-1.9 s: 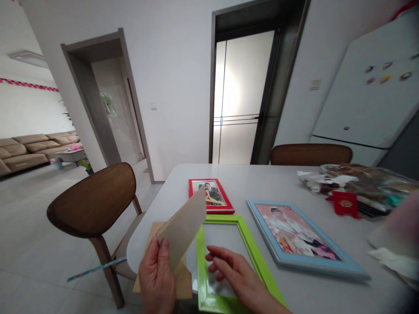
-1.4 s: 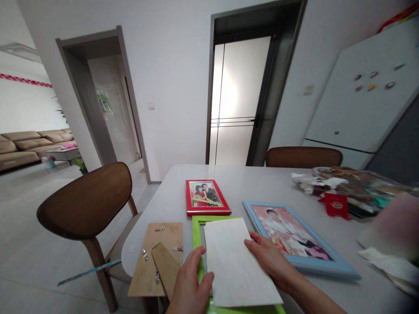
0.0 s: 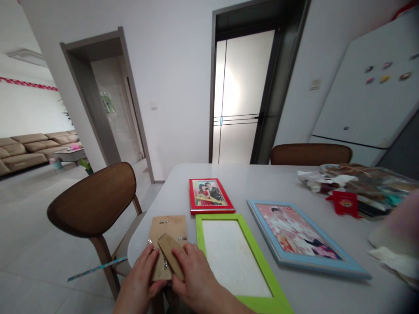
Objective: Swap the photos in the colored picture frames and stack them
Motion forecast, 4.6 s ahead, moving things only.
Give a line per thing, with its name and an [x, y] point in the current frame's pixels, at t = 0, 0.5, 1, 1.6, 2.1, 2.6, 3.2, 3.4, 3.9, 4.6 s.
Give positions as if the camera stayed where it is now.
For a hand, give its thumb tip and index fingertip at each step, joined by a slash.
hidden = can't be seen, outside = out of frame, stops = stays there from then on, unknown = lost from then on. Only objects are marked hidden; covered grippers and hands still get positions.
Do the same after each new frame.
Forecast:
brown backing board of green frame: [168, 245] [229, 252] stops
left hand: [157, 276]/[159, 250] [225, 292]/[221, 261] [223, 286]/[224, 267] [224, 294]/[223, 288] outside/[222, 288] outside/[238, 269] outside/[221, 263] outside/[219, 269] outside/[221, 277] outside/[213, 284]
right hand: [176, 281]/[172, 253] [252, 283]/[240, 260] [252, 276]/[241, 253] [245, 238]/[242, 244] [250, 245]/[244, 249] [241, 272]/[229, 256] [240, 278]/[226, 268] [245, 281]/[228, 275] [251, 293]/[233, 288] [214, 258]/[210, 255]

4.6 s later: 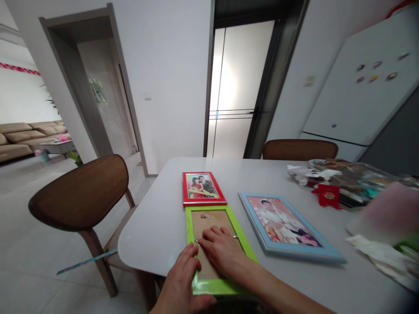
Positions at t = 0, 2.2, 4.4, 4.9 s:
green picture frame: [218, 247] [268, 215] [282, 220] [282, 220]
photo of a woman in a gown: hidden [267, 213] [282, 219] [282, 219]
red picture frame for couple photo: [202, 187] [202, 187] [211, 253] [211, 250]
left hand: [214, 305]/[203, 274] [265, 238]/[237, 206] [185, 238]/[181, 218] unknown
right hand: [205, 249]/[201, 246] [285, 217]/[275, 205] [180, 298]/[181, 281] [226, 240]/[221, 242]

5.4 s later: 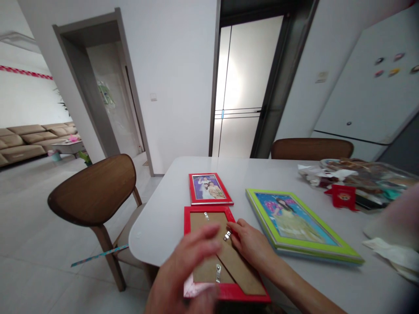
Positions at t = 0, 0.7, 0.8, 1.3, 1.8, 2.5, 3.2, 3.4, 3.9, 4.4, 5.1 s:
red picture frame for couple photo: [218, 249] [218, 249] [218, 249] [218, 249] [218, 249] [218, 249] [226, 243] stops
photo of a couple: [221, 182] [221, 182] [221, 182] [221, 182] [221, 182] [221, 182] [224, 240] [224, 233] [185, 238] [189, 240] [194, 215]
brown backing board of red frame: [217, 247] [217, 247] [217, 247] [217, 247] [217, 247] [181, 228] [161, 235] stops
left hand: [186, 249]/[182, 231] [189, 245]/[188, 221] [191, 244]/[189, 221] [192, 242]/[190, 220] [193, 241]/[191, 219] [168, 220]/[171, 225] [200, 245]/[193, 219] [249, 274]/[244, 233] [167, 248]/[160, 230] [169, 257]/[167, 239] [189, 246]/[194, 219]
right hand: [231, 232]/[225, 227] [205, 221]/[204, 222] [210, 218]/[208, 218] [219, 245]/[207, 235] [219, 259]/[212, 239] [229, 229]/[225, 218] [242, 227]/[241, 208] [240, 222]/[241, 202] [245, 230]/[239, 212] [243, 233]/[237, 220] [204, 214]/[209, 196]

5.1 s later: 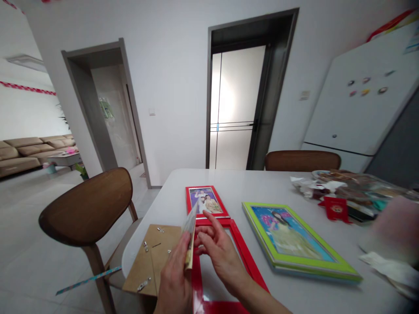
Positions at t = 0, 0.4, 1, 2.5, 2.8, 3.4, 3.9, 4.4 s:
photo of a couple: [190, 234] [229, 257] [224, 257] hidden hidden hidden hidden hidden
brown backing board of red frame: [156, 256] [156, 256] [156, 256] [223, 258] [221, 257] [216, 257] [219, 261] [219, 261]
left hand: [186, 267]/[191, 237] [203, 258]/[193, 238] [213, 295]/[216, 267] [212, 296]/[210, 271] [214, 298]/[214, 276] outside/[212, 276] [218, 303]/[212, 280] [218, 299]/[212, 278]
right hand: [200, 232]/[205, 212] [237, 240]/[231, 227] [233, 240]/[227, 234] [250, 300]/[230, 260] [251, 297]/[232, 264] [244, 296]/[228, 269] [238, 255]/[230, 250] [240, 257]/[231, 256]

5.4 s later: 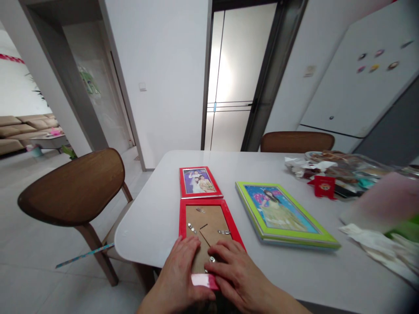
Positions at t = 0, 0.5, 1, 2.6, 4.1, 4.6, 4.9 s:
red picture frame for couple photo: [210, 240] [210, 240] [210, 240] [231, 203] [282, 208] stops
photo of a couple: hidden hidden hidden [236, 204] [283, 207] stops
red picture frame for family photo: [199, 181] [199, 181] [199, 181] [199, 181] [202, 229] [202, 207] [192, 227]
left hand: [213, 303]/[200, 243] [214, 303]/[203, 252] [215, 302]/[202, 267] [247, 237]/[220, 212] [209, 265]/[209, 252] [194, 242]/[182, 224] [173, 240]/[160, 220]
right hand: [217, 277]/[204, 274] [208, 248]/[196, 242] [195, 234]/[185, 237] [243, 217]/[228, 211] [226, 225]/[224, 210] [219, 226]/[217, 208] [200, 237]/[197, 218]

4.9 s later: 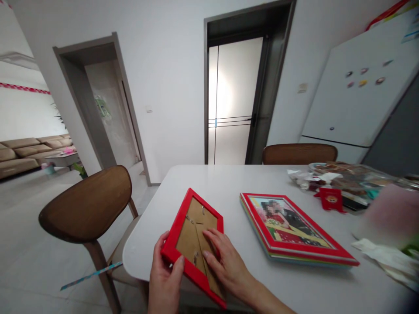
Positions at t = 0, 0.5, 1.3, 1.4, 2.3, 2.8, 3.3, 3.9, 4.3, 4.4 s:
red picture frame for family photo: [198, 242] [208, 244] [212, 248] [212, 248] [212, 248] [212, 248] [212, 248] [212, 248] [215, 247] [214, 244]
brown backing board of red frame: [199, 241] [208, 242] [211, 245] [211, 245] [211, 245] [211, 245] [209, 238] [158, 243] stops
left hand: [180, 254]/[168, 234] [191, 283]/[182, 254] [207, 292]/[197, 274] [207, 292]/[196, 278] [207, 294]/[196, 280] [208, 294]/[197, 279] [193, 252]/[186, 233] [143, 242]/[141, 235] [182, 254]/[177, 233] [213, 269]/[205, 237]
right hand: [207, 252]/[203, 232] [219, 264]/[206, 244] [203, 249]/[196, 245] [195, 240]/[193, 240] [221, 234]/[213, 228] [219, 245]/[214, 234] [218, 249]/[211, 235] [235, 242]/[231, 227] [233, 236]/[233, 216] [231, 234]/[233, 214]

